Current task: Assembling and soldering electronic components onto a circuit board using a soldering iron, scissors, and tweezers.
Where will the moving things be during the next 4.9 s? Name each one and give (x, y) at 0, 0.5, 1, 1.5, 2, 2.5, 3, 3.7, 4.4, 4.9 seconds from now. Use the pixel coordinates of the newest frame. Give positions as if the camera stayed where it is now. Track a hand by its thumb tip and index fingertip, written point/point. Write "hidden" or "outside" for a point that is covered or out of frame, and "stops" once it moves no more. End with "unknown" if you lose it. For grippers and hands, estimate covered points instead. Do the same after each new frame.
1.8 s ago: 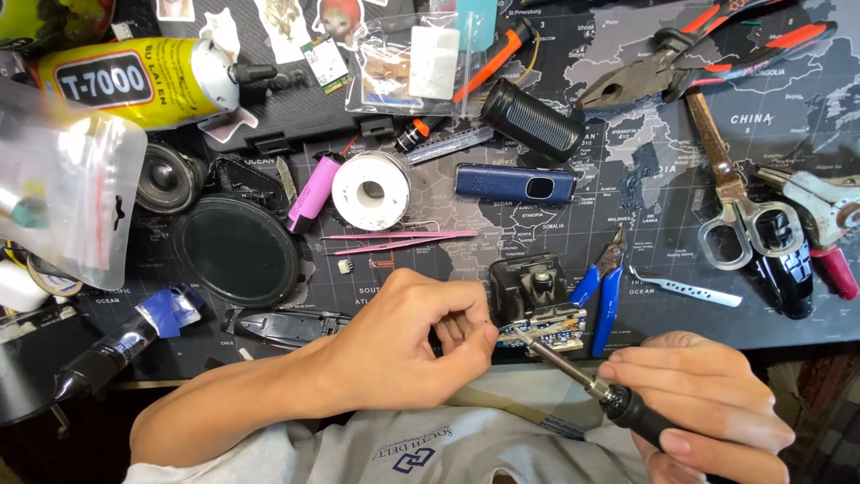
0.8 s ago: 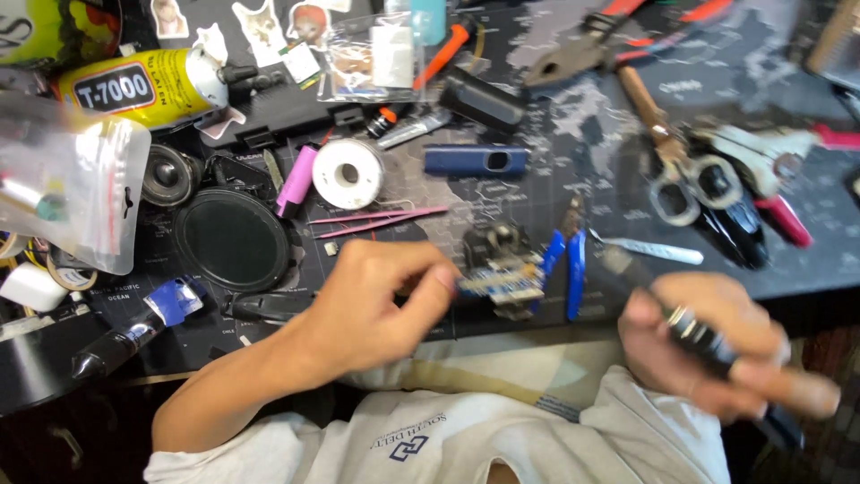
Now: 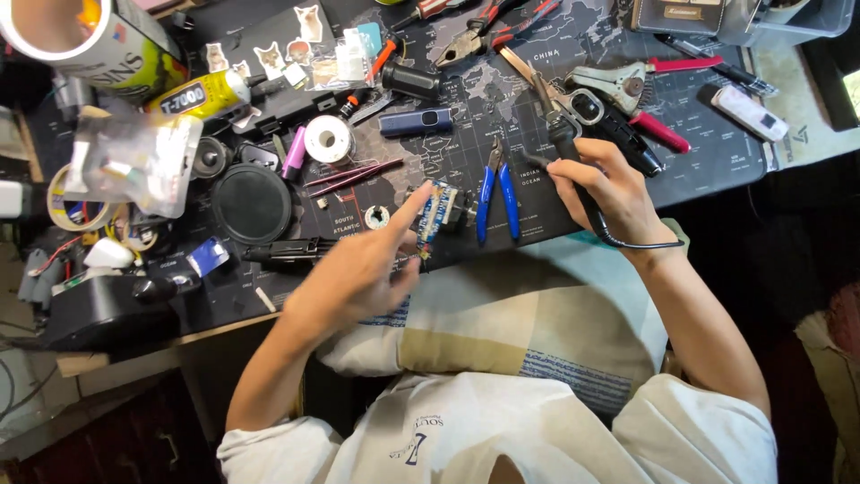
black-handled soldering iron: (566, 141) (649, 114) (565, 182) (537, 170) (515, 141) (541, 165) (571, 199) (565, 175) (570, 175) (582, 189)
small blue circuit board: (434, 212) (441, 218) (455, 196) (455, 196) (464, 185) (462, 170) (452, 172) (456, 165) (457, 163) (469, 155)
small black vise: (443, 211) (434, 211) (448, 195) (448, 195) (452, 174) (450, 148) (453, 118) stops
silver curved tweezers: (540, 160) (531, 188) (519, 227) (497, 217) (477, 207) (460, 198) (438, 222) (465, 201) (457, 200) hidden
left hand: (401, 261)/(421, 181) (422, 224)/(447, 176) (468, 255)/(438, 182) (416, 253)/(426, 243) (427, 188)/(441, 182) (445, 183)/(450, 175) (428, 195)/(428, 186) (450, 172)/(458, 167) (445, 169)/(450, 166) (461, 150)/(462, 155)
right hand: (564, 167)/(555, 165) (598, 131)/(632, 131) (507, 224)/(554, 222) (473, 221)/(525, 196) (480, 186)/(505, 167) (533, 200)/(536, 188) (574, 222)/(550, 202) (595, 192)/(597, 178) (597, 194)/(601, 177) (610, 195)/(617, 196)

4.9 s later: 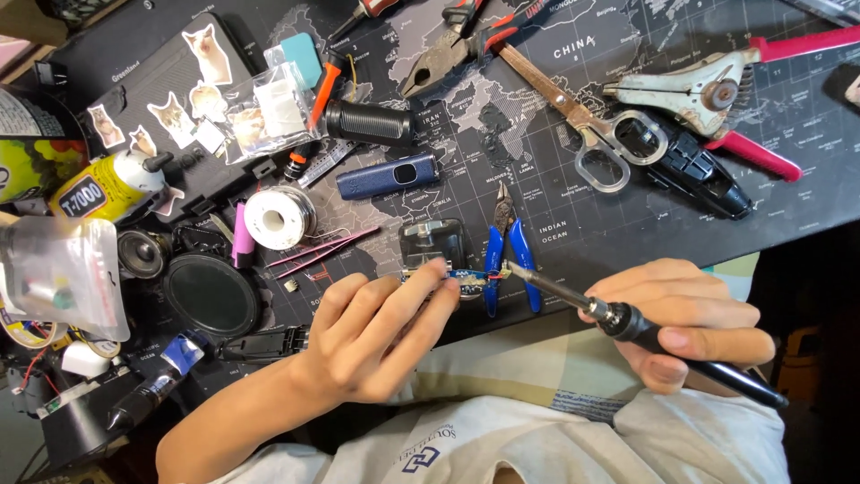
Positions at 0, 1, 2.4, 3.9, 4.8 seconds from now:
black-handled soldering iron: (626, 323) (587, 356) (573, 367) stops
right hand: (672, 360)/(681, 337) (605, 380)/(618, 365) (586, 401)/(596, 383) (584, 399)/(597, 383) (588, 401)/(604, 381)

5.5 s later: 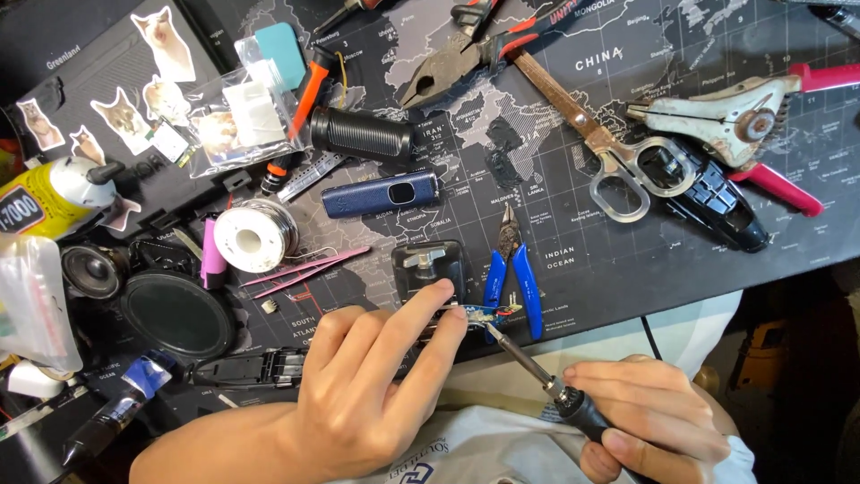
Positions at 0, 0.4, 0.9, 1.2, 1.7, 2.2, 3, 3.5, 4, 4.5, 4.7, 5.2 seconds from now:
black-handled soldering iron: (580, 410) (582, 413) (577, 414) (575, 411) (574, 410) (575, 409) (575, 409) (576, 409) (583, 414) (632, 368) (626, 353) (614, 362)
right hand: (592, 447)/(613, 428) (593, 452)/(613, 429) (590, 454)/(606, 429) (587, 451)/(604, 427) (587, 455)/(608, 430) (589, 448)/(608, 429) (593, 453)/(608, 427) (587, 445)/(609, 427) (596, 462)/(611, 433) (638, 416)/(670, 389) (626, 392)/(660, 371) (610, 395)/(628, 367)

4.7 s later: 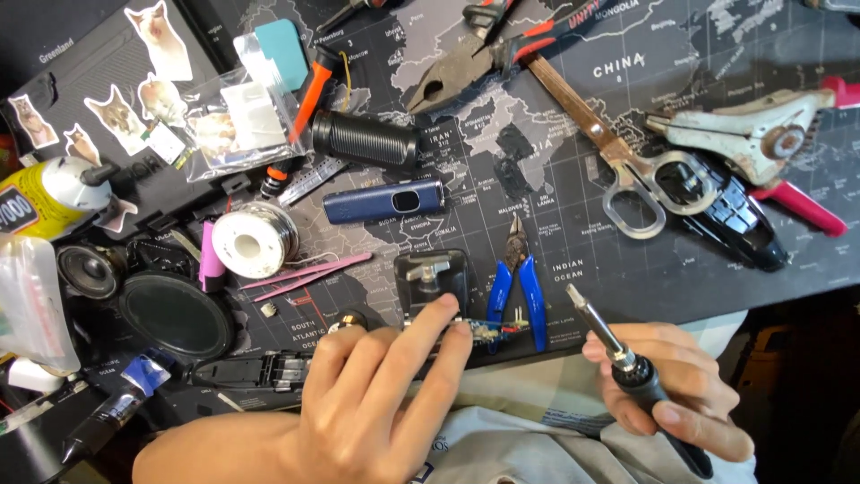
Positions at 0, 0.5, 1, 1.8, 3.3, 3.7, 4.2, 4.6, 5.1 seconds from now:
black-handled soldering iron: (638, 380) (624, 385) (617, 383) (619, 383) (625, 383) (625, 382) (622, 380) (624, 378) (592, 352)
left hand: (449, 351)/(458, 331) (443, 355)/(449, 337) (437, 376)/(452, 339) (442, 376)/(453, 337) (471, 407)/(466, 344) (469, 393)/(466, 341) (467, 375)/(463, 336) (461, 363)/(467, 344) (461, 367)/(465, 345)
right hand: (636, 420)/(673, 403) (618, 419)/(638, 391) (600, 418)/(642, 402) (595, 411)/(651, 398) (594, 399)/(652, 393) (600, 404)/(656, 392) (601, 402)/(652, 394) (611, 412)/(661, 397) (526, 388)/(565, 374)

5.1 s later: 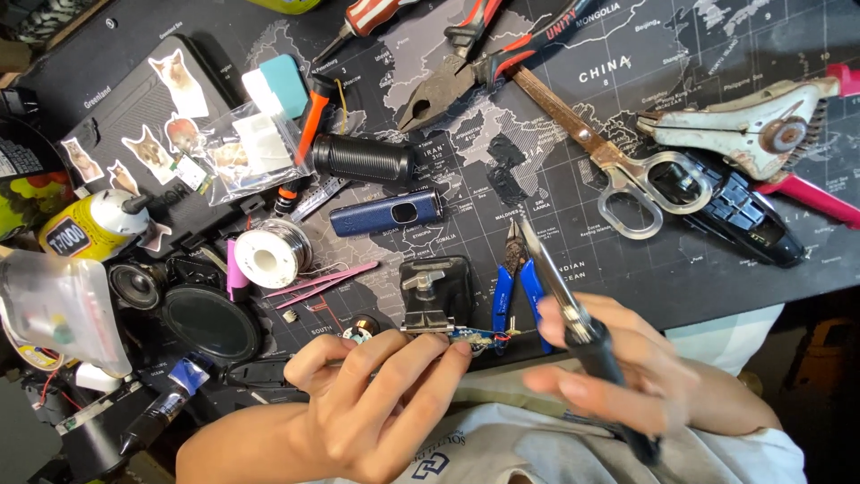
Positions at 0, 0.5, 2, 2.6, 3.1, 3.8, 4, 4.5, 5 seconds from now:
black-handled soldering iron: (594, 350) (559, 321) (557, 321) (555, 320) (555, 321) (569, 309) (543, 270) (543, 348) (547, 277)
small blue circuit board: (469, 336) (468, 336) (471, 336) (472, 335) (470, 335) (447, 344) (459, 358) (452, 363) (461, 371)
small black vise: (435, 293) (435, 293) (435, 293) (435, 293) (435, 293) (440, 313) (455, 346) (455, 356) (471, 346)
silver curved tweezers: hidden hidden hidden hidden hidden (413, 331) (421, 354) (408, 370) (404, 393)
left hand: (448, 366)/(457, 345) (443, 366)/(457, 344) (451, 366)/(463, 344) (449, 366)/(464, 341) (450, 362)/(462, 344) (404, 339)/(399, 308) (411, 362)/(402, 347) (391, 367)/(383, 355) (391, 402)/(390, 381)
right hand: (531, 386)/(563, 373) (502, 352)/(539, 352) (500, 356)/(535, 350) (501, 356)/(537, 353) (499, 355)/(537, 352) (490, 338)/(543, 340) (478, 308)/(521, 308) (465, 384)/(521, 390) (504, 321)/(534, 323)

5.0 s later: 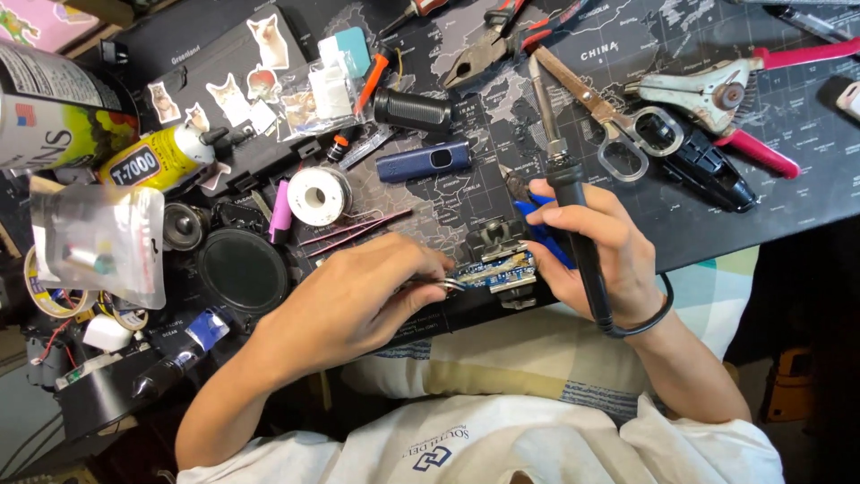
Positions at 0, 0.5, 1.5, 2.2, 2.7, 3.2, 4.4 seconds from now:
black-handled soldering iron: (567, 188) (602, 321) (570, 337) (554, 336) (551, 335) (566, 341) (564, 340)
silver curved tweezers: (449, 284) (450, 274) (450, 262) (449, 261) (449, 260) (445, 268) hidden
left hand: (438, 289)/(436, 276) (433, 272)/(434, 260) (420, 250)/(439, 251) (423, 248)/(434, 257) (418, 246)/(435, 257) (409, 251)/(429, 258) (445, 282)/(443, 282)
right hand: (527, 241)/(559, 219) (635, 362)/(646, 322) (593, 370)/(606, 351) (571, 363)/(585, 347) (568, 362)/(580, 349) (590, 374)/(605, 357) (588, 369)/(600, 353)

